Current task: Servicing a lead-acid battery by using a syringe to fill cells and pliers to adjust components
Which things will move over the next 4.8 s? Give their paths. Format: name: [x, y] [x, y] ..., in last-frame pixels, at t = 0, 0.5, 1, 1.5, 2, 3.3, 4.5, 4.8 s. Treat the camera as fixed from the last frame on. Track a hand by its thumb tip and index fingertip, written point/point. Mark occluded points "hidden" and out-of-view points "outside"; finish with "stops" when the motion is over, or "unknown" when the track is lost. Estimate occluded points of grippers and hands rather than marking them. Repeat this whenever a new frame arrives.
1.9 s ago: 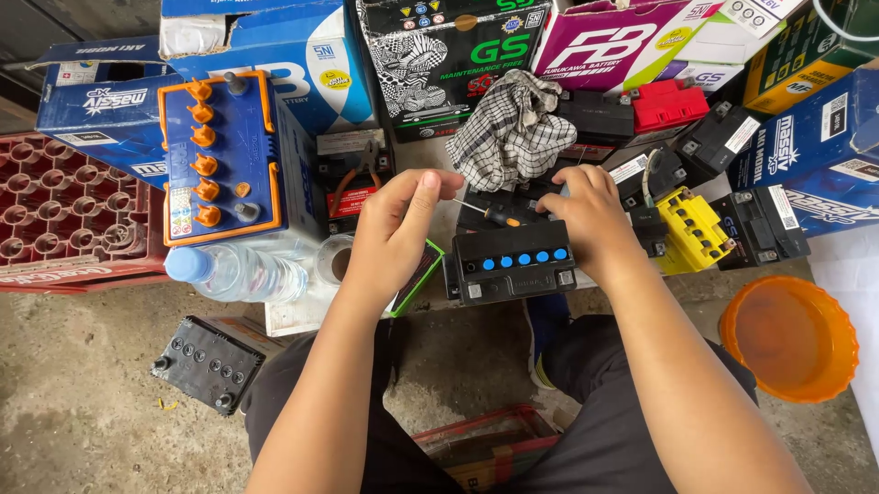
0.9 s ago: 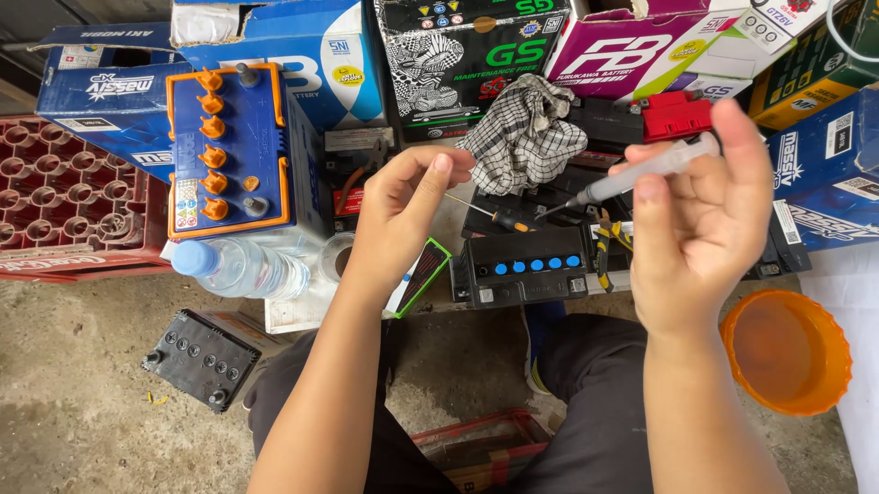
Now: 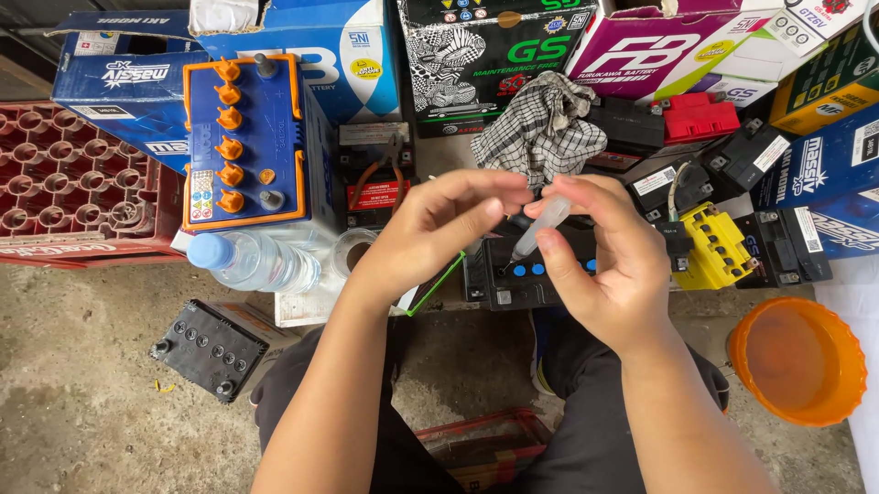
clear plastic syringe with needle: [540, 229] [535, 227] [532, 227] [530, 229] [527, 231] [523, 221] [528, 206] [528, 203]
left hand: [501, 211]/[525, 184] [522, 256]/[545, 230] [520, 251]/[556, 235] [516, 248]/[551, 237] [509, 240]/[542, 205] [523, 245]/[541, 239] [520, 238]/[547, 223] [520, 238]/[545, 221]
right hand: [547, 231]/[558, 186] [548, 235]/[543, 169] [538, 217]/[520, 201] [537, 214]/[525, 206] [533, 215]/[517, 200] [529, 208]/[512, 197] [539, 161]/[524, 154] [541, 154]/[525, 146]

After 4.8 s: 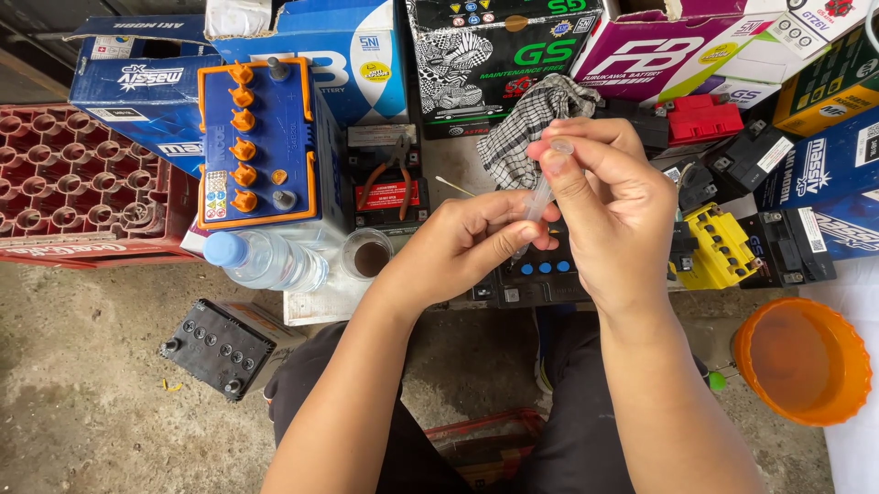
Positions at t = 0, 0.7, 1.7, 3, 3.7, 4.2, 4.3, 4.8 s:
clear plastic syringe with needle: [540, 200] [540, 190] [525, 193] [526, 195] [528, 202] [541, 219] [555, 220] [432, 308]
left hand: [533, 234]/[556, 218] [527, 232]/[544, 170] [519, 188]/[536, 194] [518, 200]/[537, 198] [519, 209]/[535, 208] [526, 227]/[537, 224] [530, 242]/[546, 234] [419, 302]/[438, 256]
right hand: [553, 153]/[538, 146] [554, 136]/[541, 128] [539, 130]/[525, 120] [538, 136]/[526, 125] [543, 149]/[530, 136] [558, 185]/[546, 166] [568, 211]/[553, 179] [505, 353]/[463, 220]

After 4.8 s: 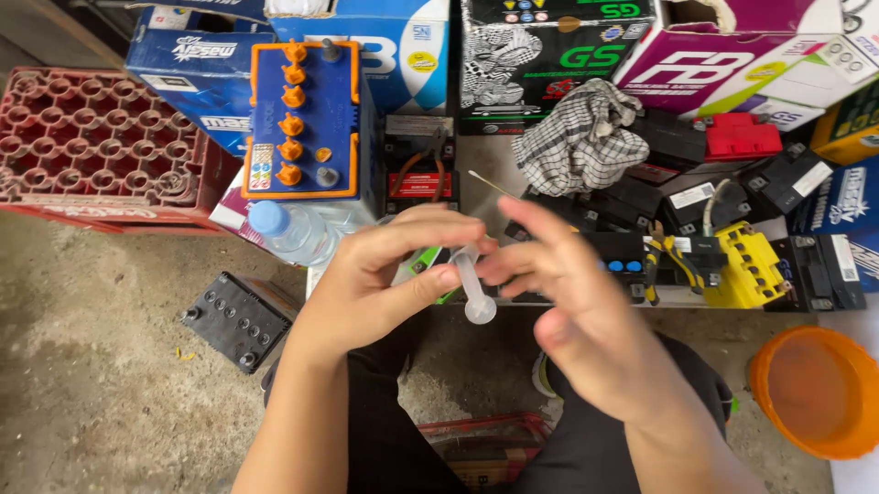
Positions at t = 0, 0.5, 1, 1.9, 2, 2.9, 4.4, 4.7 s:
clear plastic syringe with needle: [471, 284] [420, 286] [409, 292] [400, 301] [401, 302] [398, 297] [390, 316] [393, 313]
left hand: [459, 277]/[481, 235] [408, 293]/[396, 233] [360, 261]/[355, 210] [347, 250]/[351, 206] [348, 247]/[354, 206] [357, 247]/[370, 202] stops
right hand: [553, 324]/[506, 203] [426, 305]/[406, 249] [404, 317]/[392, 272] [385, 336]/[387, 291] [388, 334]/[388, 290] [385, 325]/[385, 287] [373, 360]/[371, 315] [375, 359]/[372, 302]

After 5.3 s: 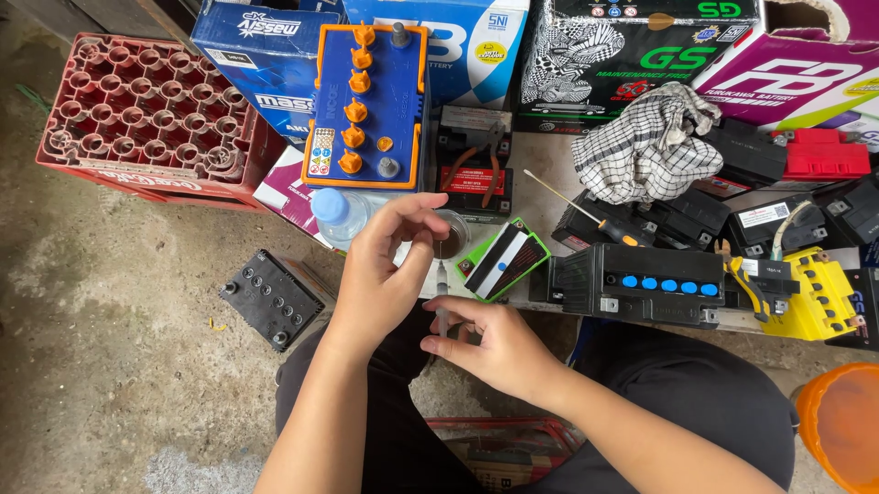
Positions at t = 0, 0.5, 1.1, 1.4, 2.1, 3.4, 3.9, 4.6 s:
clear plastic syringe with needle: [442, 307] [443, 304] [443, 308] [449, 315] [458, 330] [451, 327] stops
left hand: [419, 239]/[444, 198] [418, 239]/[442, 197] [421, 240]/[445, 199] [423, 251]/[430, 214] [450, 301]/[470, 296] [445, 297]/[458, 297] [443, 302]/[454, 292] [445, 297]/[449, 281]
right hand: [427, 345]/[426, 307] [430, 336]/[428, 308] [425, 351]/[424, 318] [434, 361]/[432, 316] [441, 392]/[436, 343] [431, 379]/[431, 347] [431, 373]/[422, 340] [442, 385]/[444, 352]

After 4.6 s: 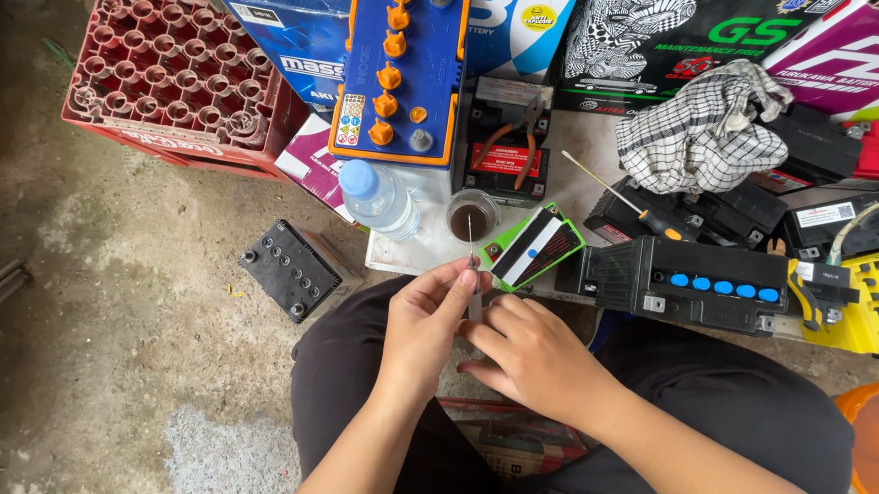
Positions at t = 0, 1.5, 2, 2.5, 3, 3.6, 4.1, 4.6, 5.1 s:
clear plastic syringe with needle: [475, 302] [509, 402] [501, 387] [544, 426] [585, 453] [576, 440] [577, 443] [579, 432] [581, 427]
left hand: [473, 277]/[477, 260] [439, 261]/[441, 264] [487, 319]/[510, 321] [542, 383]/[559, 376] [599, 411]/[603, 407] [592, 398]/[589, 392] [595, 401]/[584, 398] [595, 391]/[592, 389] [590, 386]/[598, 389]
right hand: [463, 367]/[467, 334] [491, 489]/[488, 444] [480, 458]/[485, 430] outside/[529, 470] outside/[564, 492] [544, 492]/[562, 477] [549, 484]/[565, 485] [550, 473]/[568, 476] [557, 476]/[564, 468]

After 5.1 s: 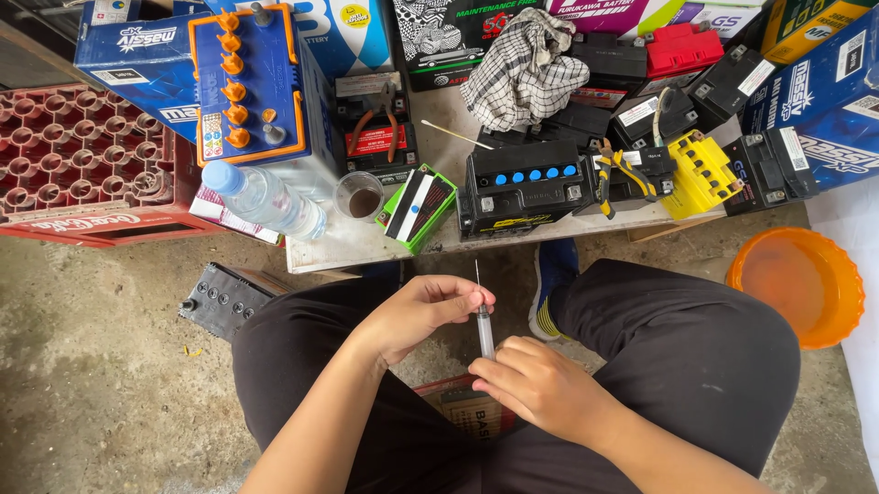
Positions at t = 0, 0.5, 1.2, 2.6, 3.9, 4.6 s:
clear plastic syringe with needle: [485, 336] [488, 334] [497, 332] [529, 95] [593, 102] [571, 105]
left hand: [482, 299]/[494, 302] [481, 298]/[500, 291] [480, 294]/[499, 285] [460, 120]/[477, 95] [521, 85]/[523, 24] [532, 60]/[534, 6]
right hand: [475, 383]/[476, 373] [476, 384]/[477, 373] [483, 393]/[482, 364] [553, 54]/[518, 73] [632, 66]/[591, 77] [603, 67]/[562, 85]

